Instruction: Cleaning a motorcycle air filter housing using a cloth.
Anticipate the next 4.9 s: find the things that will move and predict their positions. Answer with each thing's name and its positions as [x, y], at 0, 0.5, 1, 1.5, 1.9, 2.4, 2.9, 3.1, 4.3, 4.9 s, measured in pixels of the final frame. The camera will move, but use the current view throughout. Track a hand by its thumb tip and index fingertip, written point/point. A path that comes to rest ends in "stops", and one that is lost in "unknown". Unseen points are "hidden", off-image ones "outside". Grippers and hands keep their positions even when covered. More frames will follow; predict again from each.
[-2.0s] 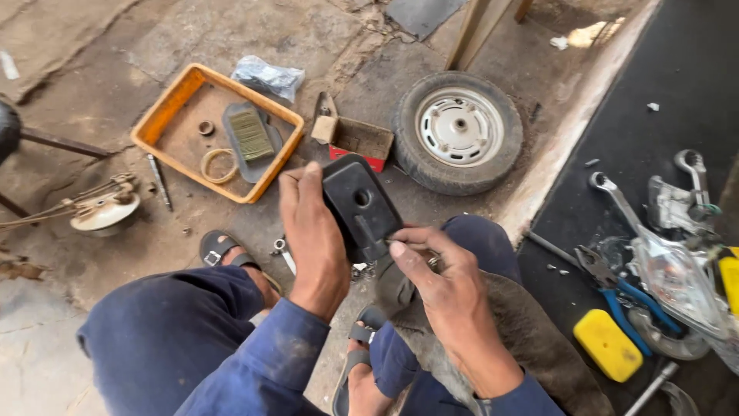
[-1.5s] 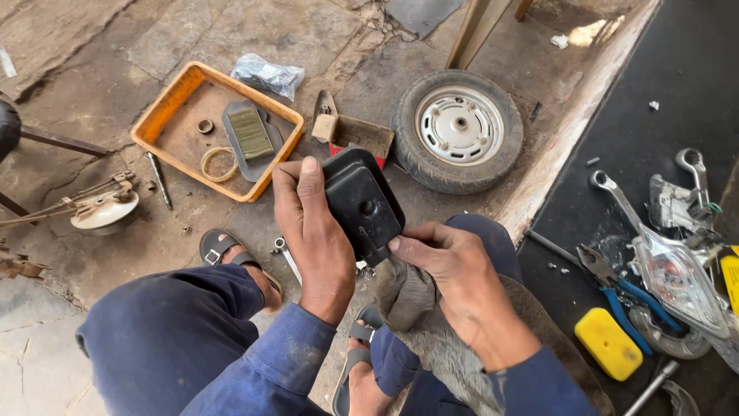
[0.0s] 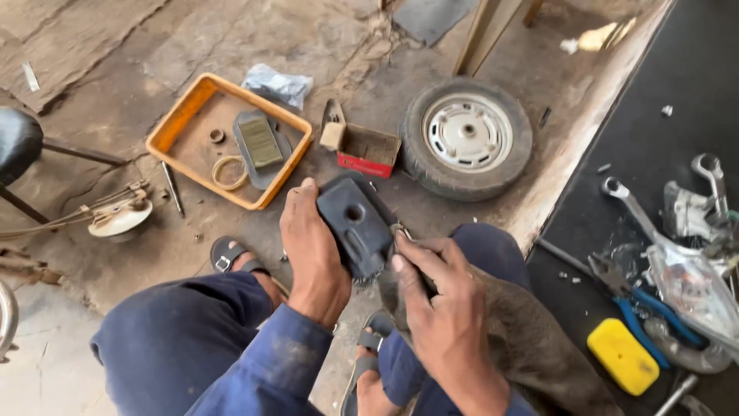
black plastic air filter housing: [357, 224] [351, 212] [317, 198] [335, 192] [360, 211] [384, 213] [364, 210] [370, 211] [370, 199] [377, 201]
grey-brown cleaning cloth: [520, 335] [501, 329] [485, 332] [507, 340] [468, 351] [519, 342] [517, 342] [505, 334] [509, 339] [521, 340]
left hand: [305, 182]/[317, 197] [321, 173]/[311, 186] [295, 164]/[276, 183] [296, 164]/[325, 170] [314, 160]/[367, 169] [357, 169]/[389, 189] [335, 165]/[381, 162] [348, 170]/[386, 167] [325, 171]/[364, 162] [340, 173]/[377, 165]
right hand: [394, 256]/[393, 231] [380, 244]/[378, 225] [342, 255]/[345, 232] [376, 221]/[380, 208] [394, 257]/[388, 235] [389, 259]/[382, 241] [389, 242]/[392, 228] [375, 259]/[376, 239] [359, 239]/[373, 219] [373, 240]/[381, 227]

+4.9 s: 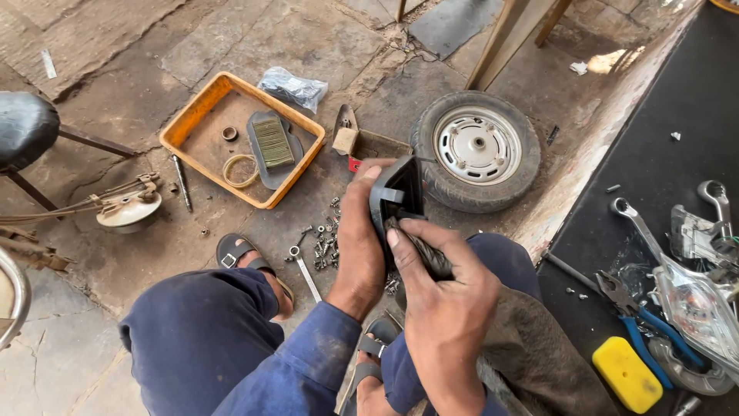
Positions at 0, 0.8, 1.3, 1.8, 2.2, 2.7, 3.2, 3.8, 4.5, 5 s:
black plastic air filter housing: [396, 203] [393, 206] [386, 206] [380, 210] [397, 211] [395, 214] [388, 217] [411, 240] [398, 240] [406, 245]
grey-brown cleaning cloth: [537, 347] [530, 345] [524, 341] [522, 344] [521, 349] [481, 355] [472, 331] [476, 326] [464, 339] [468, 353]
left hand: [363, 174]/[397, 168] [358, 168]/[397, 164] [354, 168]/[397, 162] [347, 173]/[382, 170] [356, 169]/[393, 168] [363, 166]/[395, 171] [356, 170]/[403, 179] [378, 179]/[410, 189] [382, 180]/[411, 193] [395, 197]/[415, 206]
right hand: [393, 241]/[401, 229] [393, 242]/[395, 234] [386, 252]/[394, 237] [393, 269]/[384, 247] [398, 274]/[398, 254] [422, 271]/[406, 256] [444, 231]/[448, 217] [429, 208]/[429, 186] [414, 255]/[421, 223] [416, 264]/[419, 220]

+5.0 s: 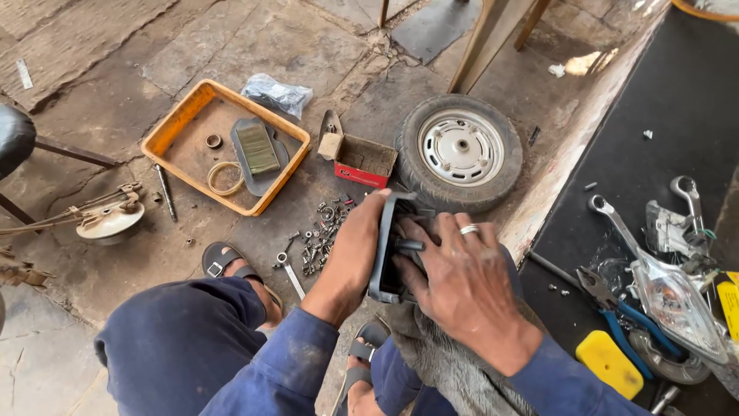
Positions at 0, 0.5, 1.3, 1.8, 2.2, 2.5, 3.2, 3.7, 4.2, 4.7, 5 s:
black plastic air filter housing: [390, 247] [390, 256] [393, 245] [382, 248] [384, 256] [384, 259] [373, 260] [384, 244] [386, 242] [393, 245] [394, 250]
grey-brown cleaning cloth: [453, 352] [451, 357] [452, 321] [460, 352] [463, 357] [452, 355] [453, 363] [462, 362] [455, 337] [445, 335] [440, 335]
left hand: [379, 199]/[399, 209] [370, 194]/[402, 209] [377, 196]/[406, 217] [398, 191]/[427, 222] [402, 197]/[424, 220] [397, 197]/[413, 223] [388, 194]/[408, 215] [378, 171]/[411, 202] [376, 177]/[408, 206] [386, 186]/[414, 210] [388, 189]/[418, 210]
right hand: [400, 266]/[403, 222] [408, 271]/[398, 237] [450, 237]/[446, 218] [410, 289]/[405, 250] [405, 291]/[412, 254] [416, 291]/[413, 278] [407, 305]/[406, 271] [450, 275]/[433, 241] [452, 260]/[442, 251] [425, 242]/[422, 233] [418, 233]/[425, 226]

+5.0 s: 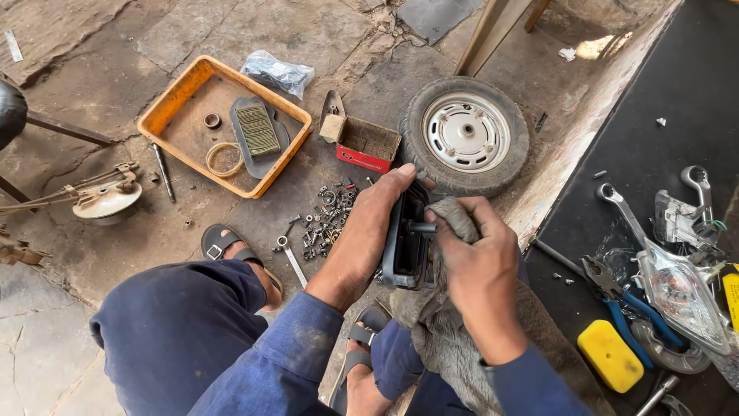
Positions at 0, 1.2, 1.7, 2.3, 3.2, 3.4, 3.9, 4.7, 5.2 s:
black plastic air filter housing: [406, 235] [397, 226] [415, 236] [411, 240] [398, 239] [402, 240] [404, 227] [399, 249] [393, 244]
grey-brown cleaning cloth: [450, 324] [462, 341] [470, 352] [470, 345] [467, 341] [469, 345] [461, 324] [475, 345] [481, 361]
left hand: [403, 171]/[432, 193] [397, 168]/[401, 193] [421, 196]/[418, 176] [396, 178]/[420, 182] [395, 169]/[412, 189] [399, 171]/[414, 192] [396, 162]/[407, 183] [403, 176]/[423, 201] [402, 179]/[417, 209]
right hand: [431, 217]/[437, 211] [412, 258]/[420, 242] [416, 264]/[423, 252] [430, 229]/[428, 214] [435, 238]/[436, 217] [436, 236]/[435, 210] [443, 232]/[443, 217] [433, 265]/[422, 215] [435, 294]/[421, 261]

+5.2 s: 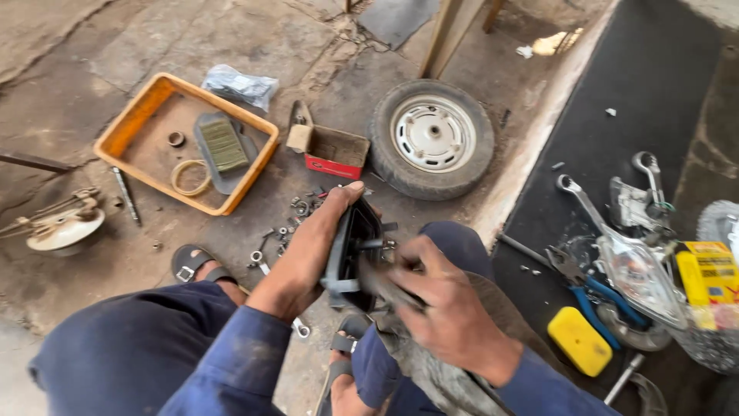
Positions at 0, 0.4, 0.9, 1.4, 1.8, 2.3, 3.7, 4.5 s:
black plastic air filter housing: [354, 252] [356, 254] [351, 236] [330, 218] [342, 240] [337, 221] [344, 215] [361, 247]
grey-brown cleaning cloth: [445, 361] [437, 369] [435, 356] [483, 360] [495, 346] [497, 336] [431, 302] [431, 328]
left hand: [358, 187]/[376, 216] [349, 184]/[369, 212] [338, 170]/[363, 194] [314, 157]/[340, 176] [322, 164]/[341, 189] [312, 157]/[349, 180] [298, 149]/[363, 159] [335, 160]/[398, 192]
right hand: [399, 298]/[382, 267] [399, 294]/[368, 263] [393, 269]/[371, 249] [355, 277]/[347, 254] [365, 279]/[361, 259] [386, 243]/[384, 227] [441, 232]/[423, 237] [399, 258]/[392, 231]

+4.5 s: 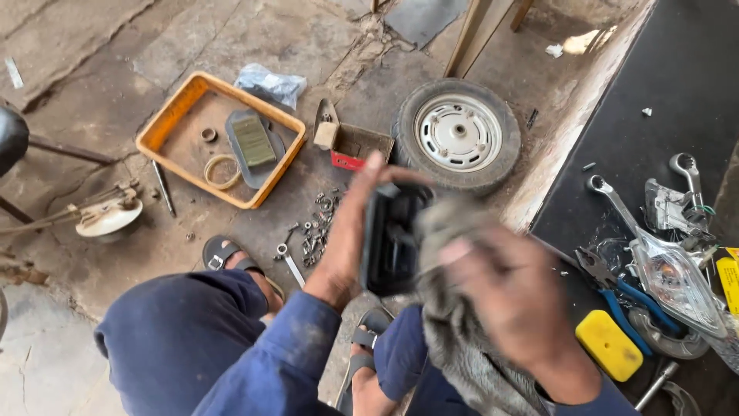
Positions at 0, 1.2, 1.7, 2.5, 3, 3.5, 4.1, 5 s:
black plastic air filter housing: [395, 239] [444, 243] [379, 217] [364, 211] [402, 235] [389, 232] [415, 211] [355, 169]
grey-brown cleaning cloth: [464, 318] [496, 284] [545, 255] [476, 280] [493, 283] [477, 301] [446, 272] [468, 279]
left hand: [373, 156]/[431, 188] [470, 234]/[429, 187] [371, 167]/[405, 171] [310, 173]/[349, 165] [370, 212]/[403, 195] [364, 220]/[387, 193] [396, 209]/[412, 193] [326, 140]/[357, 140]
right hand: [433, 249]/[425, 224] [538, 225]/[515, 215] [643, 207]/[594, 213] [402, 265]/[403, 239] [411, 232]/[414, 200] [415, 258]/[422, 230] [425, 225]/[459, 170] [388, 221]/[387, 176]

